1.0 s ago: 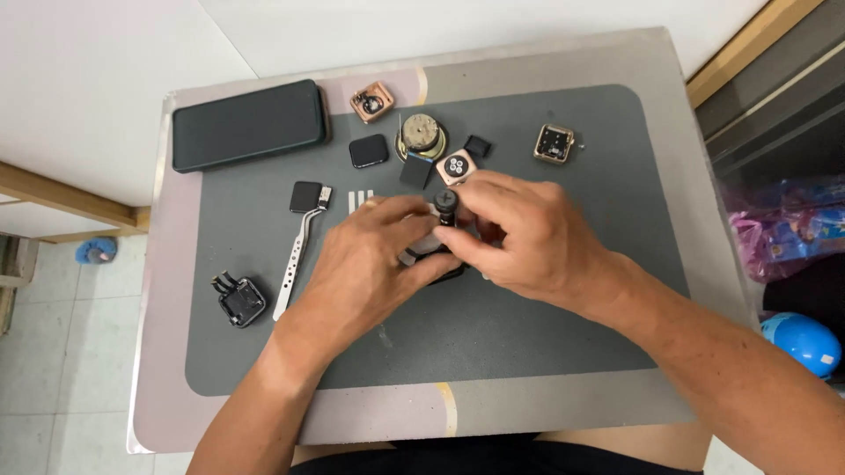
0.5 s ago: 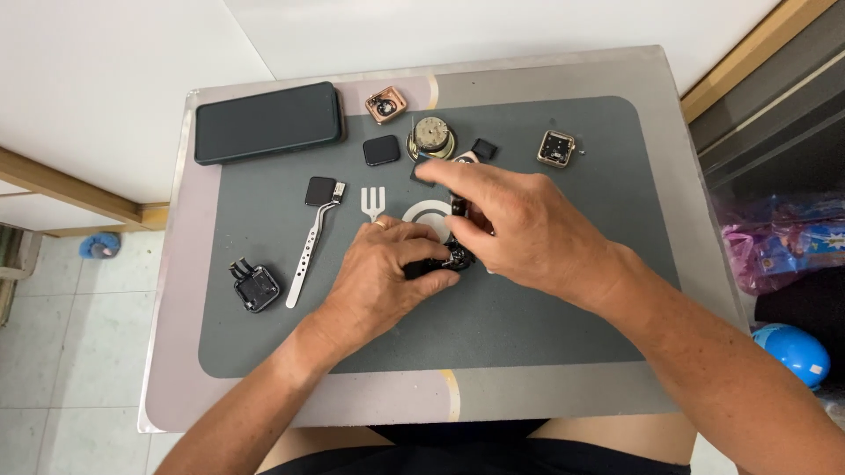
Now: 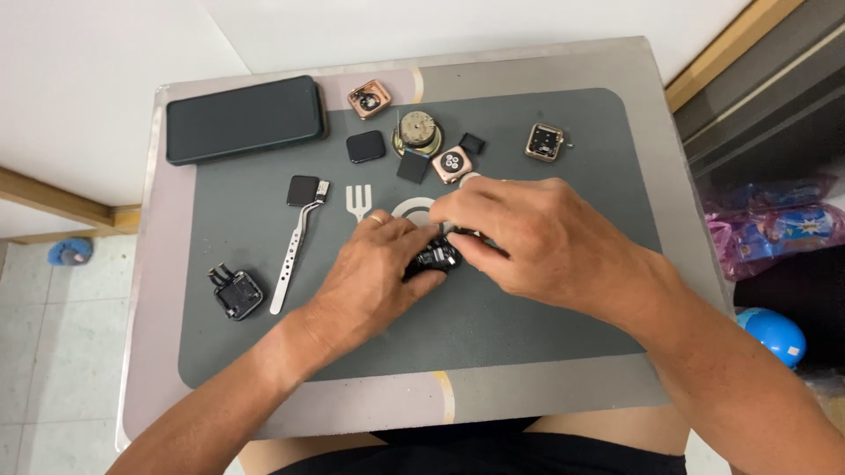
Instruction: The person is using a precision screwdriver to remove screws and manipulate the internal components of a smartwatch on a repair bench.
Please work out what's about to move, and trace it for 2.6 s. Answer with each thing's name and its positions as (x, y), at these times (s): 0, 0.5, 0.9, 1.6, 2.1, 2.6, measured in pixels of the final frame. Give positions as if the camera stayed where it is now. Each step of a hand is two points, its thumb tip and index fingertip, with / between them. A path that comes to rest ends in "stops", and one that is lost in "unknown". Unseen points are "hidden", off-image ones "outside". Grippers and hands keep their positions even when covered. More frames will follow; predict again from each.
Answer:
opened black smartwatch: (433, 256) (425, 233) stops
left hand: (440, 277)/(438, 228) (434, 251)/(433, 204) (434, 251)/(433, 205) (429, 253)/(434, 204) (429, 253)/(434, 203) (430, 250)/(434, 211)
right hand: (462, 219)/(442, 225) (447, 193)/(440, 201) (432, 200)/(440, 208) (443, 198)/(414, 193) (444, 200)/(424, 203) (445, 199)/(411, 198)

